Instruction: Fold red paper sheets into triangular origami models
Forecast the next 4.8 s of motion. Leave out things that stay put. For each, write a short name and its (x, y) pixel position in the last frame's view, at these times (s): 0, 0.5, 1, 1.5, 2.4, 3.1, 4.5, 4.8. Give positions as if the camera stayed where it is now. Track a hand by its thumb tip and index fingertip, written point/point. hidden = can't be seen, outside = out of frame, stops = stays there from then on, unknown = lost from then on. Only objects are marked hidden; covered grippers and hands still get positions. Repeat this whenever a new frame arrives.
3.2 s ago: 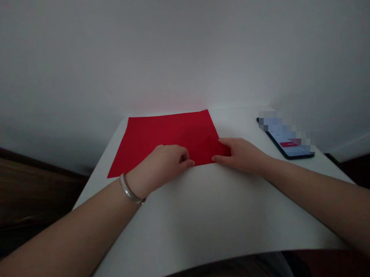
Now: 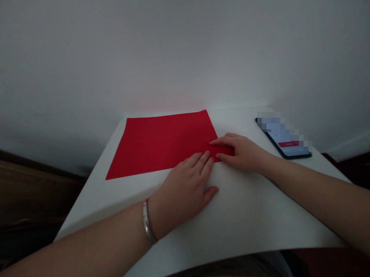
left hand: (218, 187)/(214, 159) (220, 189)/(219, 160) (220, 188)/(220, 160) (221, 189)/(223, 163) (222, 189)/(224, 164) (223, 186)/(223, 159) (222, 176)/(218, 148) (223, 177)/(217, 147)
right hand: (217, 154)/(210, 145) (220, 156)/(213, 145) (222, 158)/(217, 146) (224, 160)/(226, 153) (237, 159)/(243, 157) (231, 166)/(225, 164) (227, 185)/(218, 159) (221, 186)/(217, 151)

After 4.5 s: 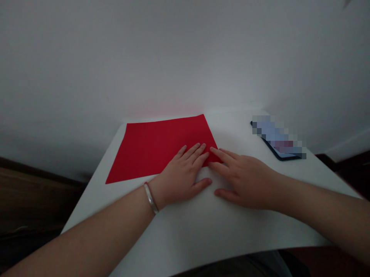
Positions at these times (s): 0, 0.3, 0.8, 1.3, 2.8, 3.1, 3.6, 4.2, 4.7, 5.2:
folded red origami paper: (209, 155) (209, 153) (208, 152) (208, 154) (207, 159) (208, 152) (208, 145) (209, 146) (209, 148) (208, 150)
left hand: (212, 180)/(209, 153) (213, 180)/(208, 152) (212, 192)/(209, 159) (203, 197)/(193, 165) (205, 169)/(200, 157) (203, 159)/(209, 145) (214, 163)/(209, 129) (216, 162)/(206, 132) (213, 164)/(206, 130) (204, 166)/(202, 127)
right hand: (216, 188)/(208, 164) (210, 189)/(208, 156) unknown

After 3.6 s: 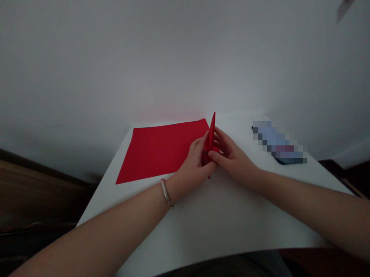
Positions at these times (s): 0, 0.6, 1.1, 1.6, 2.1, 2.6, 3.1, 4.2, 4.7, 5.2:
folded red origami paper: (210, 145) (211, 146) (210, 147) (210, 149) (209, 152) (209, 152) (210, 152) (208, 152) (208, 149) (206, 149)
left hand: (215, 160)/(211, 132) (216, 158)/(209, 134) (213, 160)/(208, 132) (206, 162)/(205, 130) (196, 153)/(204, 134) (198, 156)/(201, 135) (209, 152)/(199, 134) (210, 158)/(199, 137) (207, 151)/(206, 144) (201, 144)/(206, 140)
right hand: (210, 153)/(212, 123) (213, 152)/(211, 124) (212, 158)/(210, 126) (215, 159)/(210, 128) (221, 152)/(207, 134) (225, 153)/(209, 140) (224, 154)/(210, 144) (214, 153)/(214, 155) (213, 152)/(211, 147) (213, 155)/(209, 153)

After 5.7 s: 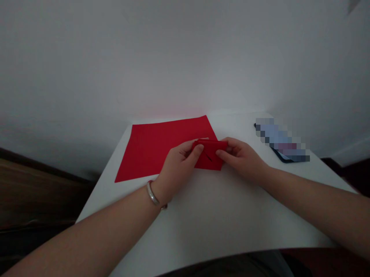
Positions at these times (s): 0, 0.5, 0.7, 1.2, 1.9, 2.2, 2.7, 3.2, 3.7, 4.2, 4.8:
folded red origami paper: (209, 154) (208, 157) (210, 158) (209, 164) (210, 166) (210, 166) (212, 160) (206, 170) (209, 153) (208, 154) (208, 161)
left hand: (204, 145)/(210, 141) (201, 146)/(198, 131) (204, 163)/(205, 142) (199, 167)/(209, 159) (203, 168)/(212, 153) (203, 168)/(214, 158) (204, 165)/(209, 161) (197, 158)/(209, 159) (200, 155)/(202, 141) (202, 158)/(200, 137) (204, 160)/(202, 145)
right hand: (215, 153)/(213, 150) (215, 151)/(215, 147) (217, 151)/(221, 147) (217, 156)/(217, 157) (217, 166)/(211, 166) (217, 167)/(213, 168) (218, 162)/(217, 157) (214, 168)/(205, 145) (216, 152)/(217, 151) (210, 162)/(211, 144) (209, 154)/(212, 152)

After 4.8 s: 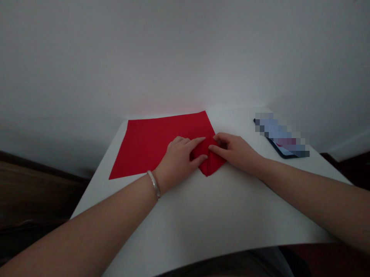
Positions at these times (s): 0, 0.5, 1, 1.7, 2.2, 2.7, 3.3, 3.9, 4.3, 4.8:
folded red origami paper: (209, 156) (208, 156) (209, 156) (212, 154) (211, 150) (212, 151) (216, 151) (216, 152) (213, 151) (212, 151)
left hand: (204, 156)/(202, 139) (203, 158)/(200, 144) (204, 158)/(201, 143) (201, 157)/(204, 150) (213, 182)/(213, 156) (219, 196)/(216, 160) (214, 195)/(222, 163) (215, 197)/(223, 165) (214, 193)/(223, 162) (217, 186)/(210, 152)
right hand: (210, 148)/(212, 147) (213, 149)/(219, 151) (210, 148)/(220, 149) (213, 146)/(211, 135) (211, 143)/(210, 140) (213, 143)/(209, 142) (220, 158)/(213, 139) (228, 150)/(219, 131) (220, 153)/(211, 144) (217, 157)/(208, 142)

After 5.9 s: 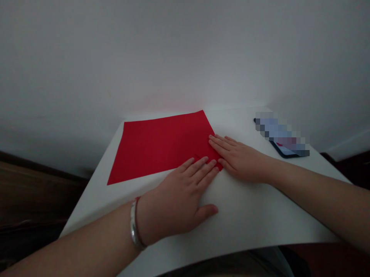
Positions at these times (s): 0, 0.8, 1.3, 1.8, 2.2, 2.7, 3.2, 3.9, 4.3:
folded red origami paper: (209, 152) (214, 155) (218, 155) (217, 139) (208, 146) (212, 148) (212, 148) (211, 145) (209, 142)
left hand: (220, 209)/(219, 169) (208, 168)/(200, 149) (210, 163)/(208, 144) (207, 152)/(200, 136) (198, 142)/(200, 139) (205, 152)/(213, 145) (207, 153)/(213, 149) (205, 149)/(209, 147) (198, 145)/(202, 142)
right hand: (218, 159)/(208, 143) (218, 165)/(218, 136) (217, 164)/(215, 133) (230, 137)/(234, 135) (220, 154)/(218, 140) (221, 152)/(215, 146) (218, 153)/(212, 150) (218, 150)/(215, 145) (220, 146)/(218, 139)

